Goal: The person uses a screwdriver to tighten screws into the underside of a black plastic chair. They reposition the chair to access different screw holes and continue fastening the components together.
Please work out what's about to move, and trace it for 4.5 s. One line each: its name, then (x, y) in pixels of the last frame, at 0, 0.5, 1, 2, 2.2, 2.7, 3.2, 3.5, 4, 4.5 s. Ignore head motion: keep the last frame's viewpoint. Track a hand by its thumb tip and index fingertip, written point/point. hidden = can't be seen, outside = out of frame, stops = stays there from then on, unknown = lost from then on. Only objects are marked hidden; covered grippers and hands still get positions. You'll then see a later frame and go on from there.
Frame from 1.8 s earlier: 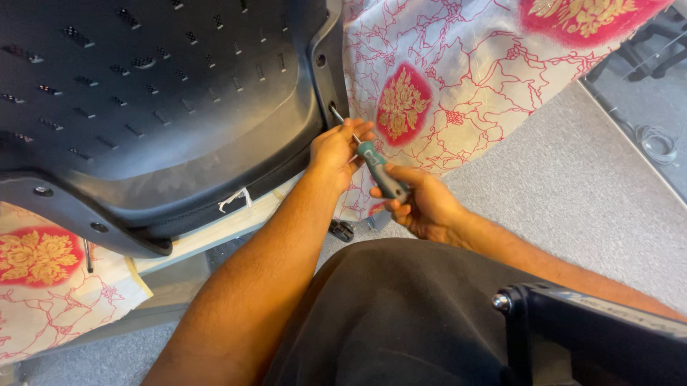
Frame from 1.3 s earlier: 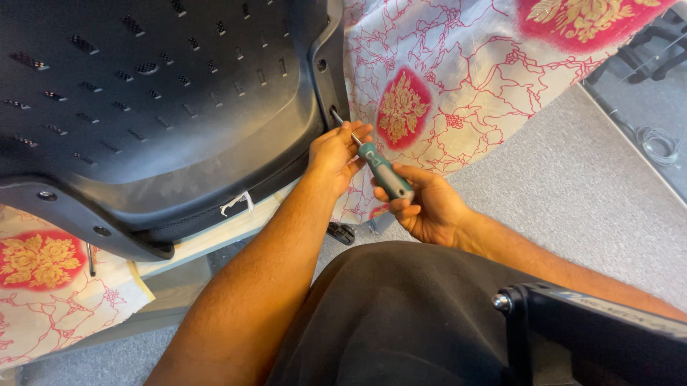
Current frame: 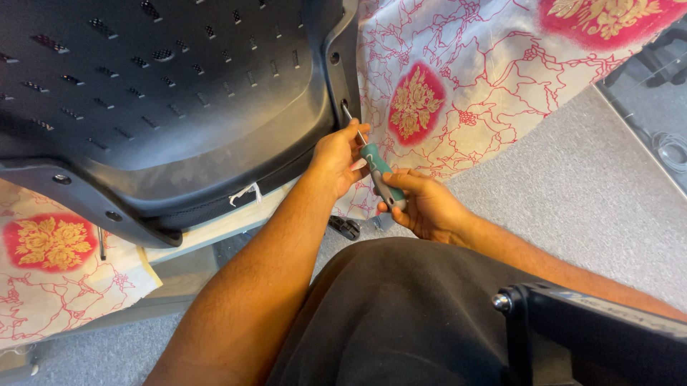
teal-handled screwdriver: (375, 162) (368, 160) (370, 160) (373, 162) (372, 162) (373, 159) (384, 157) (382, 121) (376, 106) (379, 94)
left hand: (357, 125)/(366, 131) (354, 124)/(369, 124) (355, 125)/(369, 124) (358, 126)/(366, 128) (356, 126)/(367, 125) (353, 128)/(358, 122) (368, 123)/(379, 119) (368, 85)/(379, 91) (361, 70)/(372, 73) (370, 65)/(381, 79)
right hand: (388, 174)/(382, 178) (385, 173)/(373, 184) (390, 172)/(376, 176) (397, 169)/(379, 171) (385, 181)/(382, 171) (392, 170)/(377, 174) (398, 169)/(382, 161) (399, 127)/(386, 135) (394, 110)/(381, 123) (386, 91)/(380, 112)

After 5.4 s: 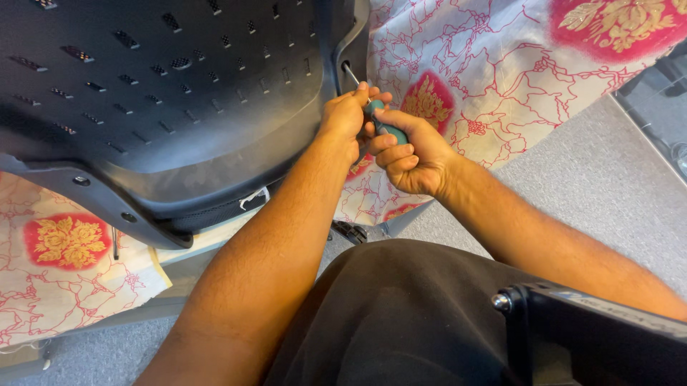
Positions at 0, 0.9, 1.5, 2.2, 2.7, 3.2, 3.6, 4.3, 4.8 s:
teal-handled screwdriver: (379, 115) (382, 112) (382, 115) (378, 126) (378, 128) (389, 127) (380, 129) (373, 129) (369, 129)
left hand: (364, 82)/(377, 91) (362, 85)/(378, 91) (359, 81)/(376, 86) (354, 83)/(371, 87) (356, 82)/(369, 84) (387, 113)/(387, 126) (366, 117)/(380, 130) (376, 119)/(384, 133) (362, 123)/(382, 128)
right hand: (380, 108)/(372, 125) (382, 112)/(371, 130) (399, 106)/(370, 124) (387, 127)/(376, 140) (403, 139)/(365, 157) (395, 140)/(399, 139) (391, 145)/(388, 149) (377, 162)/(397, 148) (381, 163)/(395, 149)

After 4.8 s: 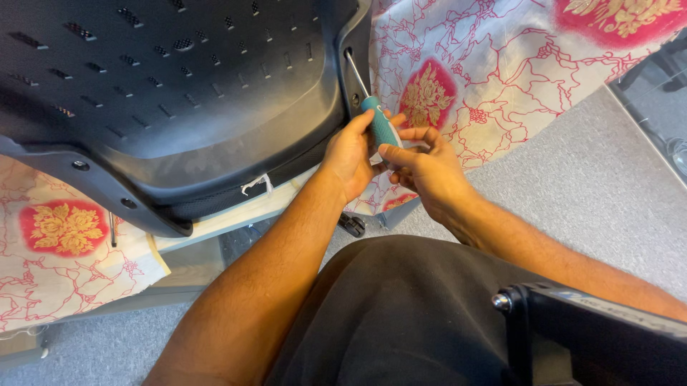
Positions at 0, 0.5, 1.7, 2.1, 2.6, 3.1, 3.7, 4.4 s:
left hand: (369, 110)/(389, 116) (370, 111)/(395, 113) (366, 114)/(385, 115) (380, 97)/(386, 109) (384, 96)/(390, 112) (376, 100)/(385, 121) (381, 105)/(395, 120) (388, 105)/(392, 120)
right hand: (388, 149)/(401, 138) (395, 138)/(385, 143) (394, 144)/(382, 147) (386, 137)/(400, 122) (382, 141)/(395, 123) (383, 140)/(405, 126) (391, 141)/(410, 126) (379, 150)/(400, 130)

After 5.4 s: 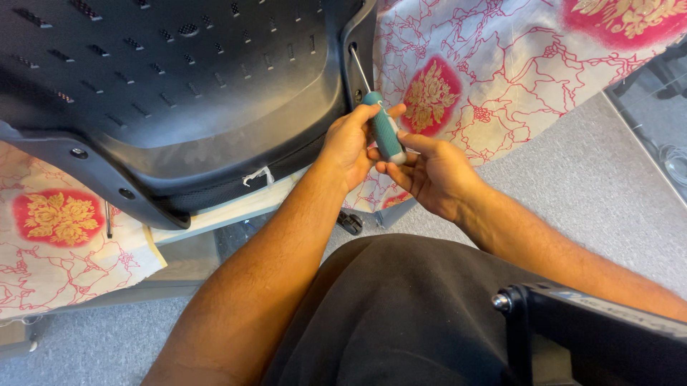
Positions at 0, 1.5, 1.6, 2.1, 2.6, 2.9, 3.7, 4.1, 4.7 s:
teal-handled screwdriver: (379, 115) (387, 109) (387, 106) (386, 107) (384, 105) (383, 103) (386, 104) (379, 101) (381, 123)
left hand: (374, 104)/(390, 106) (386, 94)/(392, 103) (380, 96)/(388, 98) (383, 93)/(385, 95) (380, 91)/(385, 100) (370, 92)/(379, 89) (379, 90)/(385, 97) (367, 95)/(380, 91) (386, 108)/(390, 111)
right hand: (403, 131)/(382, 142) (384, 149)/(406, 112) (398, 131)/(415, 113) (378, 140)/(403, 105) (380, 134)/(400, 105) (407, 110)/(387, 114) (384, 130)/(403, 106) (397, 117)/(391, 113) (392, 156)/(395, 138)

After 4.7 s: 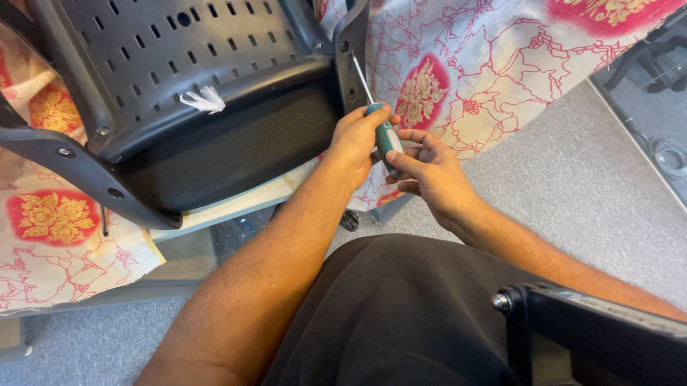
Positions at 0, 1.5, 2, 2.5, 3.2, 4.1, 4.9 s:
teal-handled screwdriver: (380, 122) (267, 154) (263, 148) (295, 128) (240, 113) (121, 174) (130, 176)
black perforated plastic chair backrest: (193, 48) (257, 43) (287, 46) (282, 36) stops
left hand: (384, 107)/(388, 110) (276, 134)/(285, 148) (272, 130)/(280, 134) (297, 112)/(303, 104) (158, 117)/(151, 116) (150, 147)/(137, 150) (169, 145)/(171, 154)
right hand: (391, 155)/(394, 137) (340, 50)/(333, 65) (371, 59)/(366, 63) (323, 120)/(309, 117) (231, 144)/(236, 135) (168, 135)/(101, 74) (178, 160)/(134, 138)

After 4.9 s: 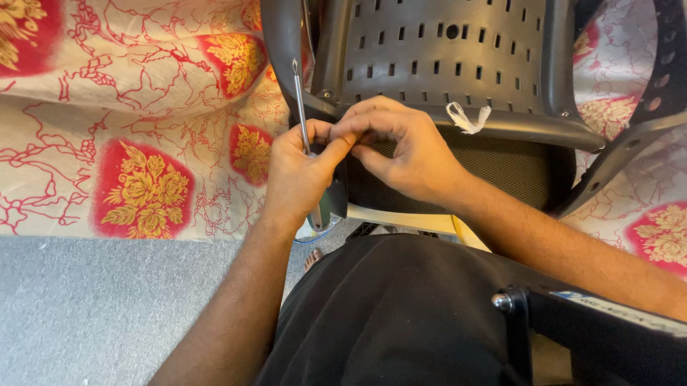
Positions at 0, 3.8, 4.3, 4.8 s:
teal-handled screwdriver: (309, 155) (226, 35) (272, 36) (319, 38)
black perforated plastic chair backrest: (447, 62) (388, 83) (407, 86) (426, 89)
small metal screw: hidden (435, 169) (405, 160) (388, 168)
left hand: (348, 138)/(345, 145) (305, 16)/outside unknown
right hand: (359, 153)/(338, 128) (446, 151)/(427, 154) (401, 163)/(396, 151) (394, 173)/(388, 163)

